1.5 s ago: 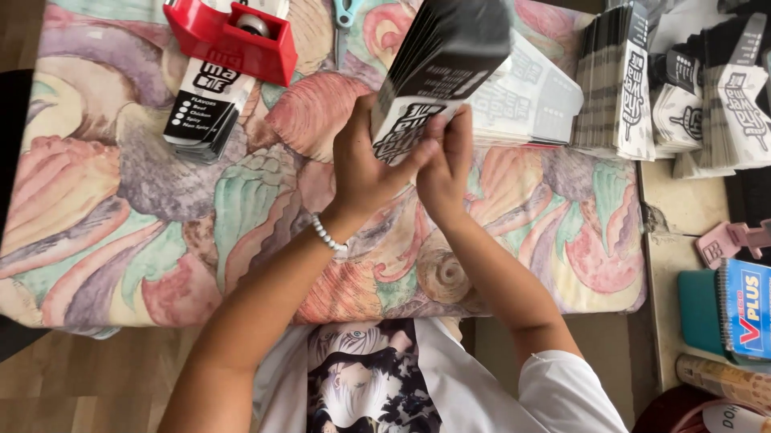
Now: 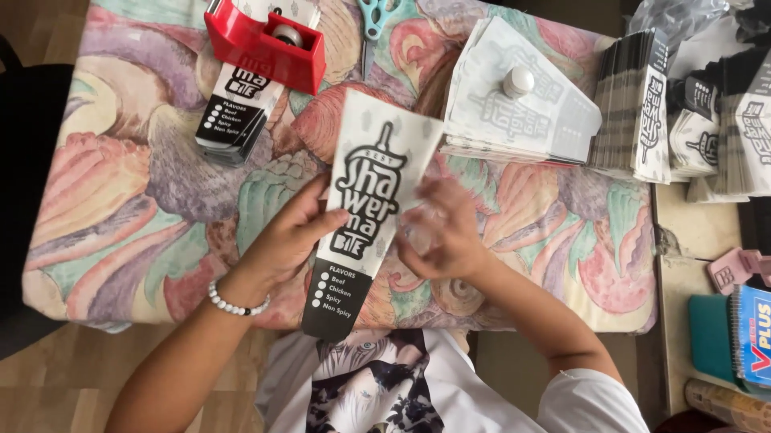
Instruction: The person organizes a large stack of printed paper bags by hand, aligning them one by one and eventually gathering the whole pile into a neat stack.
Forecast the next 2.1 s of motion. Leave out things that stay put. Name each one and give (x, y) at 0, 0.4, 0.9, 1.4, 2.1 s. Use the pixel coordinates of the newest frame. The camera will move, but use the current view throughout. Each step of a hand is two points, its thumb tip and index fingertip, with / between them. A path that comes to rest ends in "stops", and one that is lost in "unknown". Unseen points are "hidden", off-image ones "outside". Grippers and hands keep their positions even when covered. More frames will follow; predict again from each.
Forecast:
stack of printed shawarma paper bags: (365, 216) (232, 92) (160, 79) (344, 87) (367, 100)
teal-handled scissors: (370, 32) (370, 32) (415, 6) (418, 19) (418, 19)
left hand: (344, 213)/(358, 177) (225, 116)/(201, 53) (150, 100)/(129, 43) (332, 86)/(334, 53) (270, 78)/(283, 39)
right hand: (396, 234)/(404, 216) (388, 73)/(406, 49) (406, 25)/(408, 19) (367, 86)/(363, 82) (383, 101)/(383, 106)

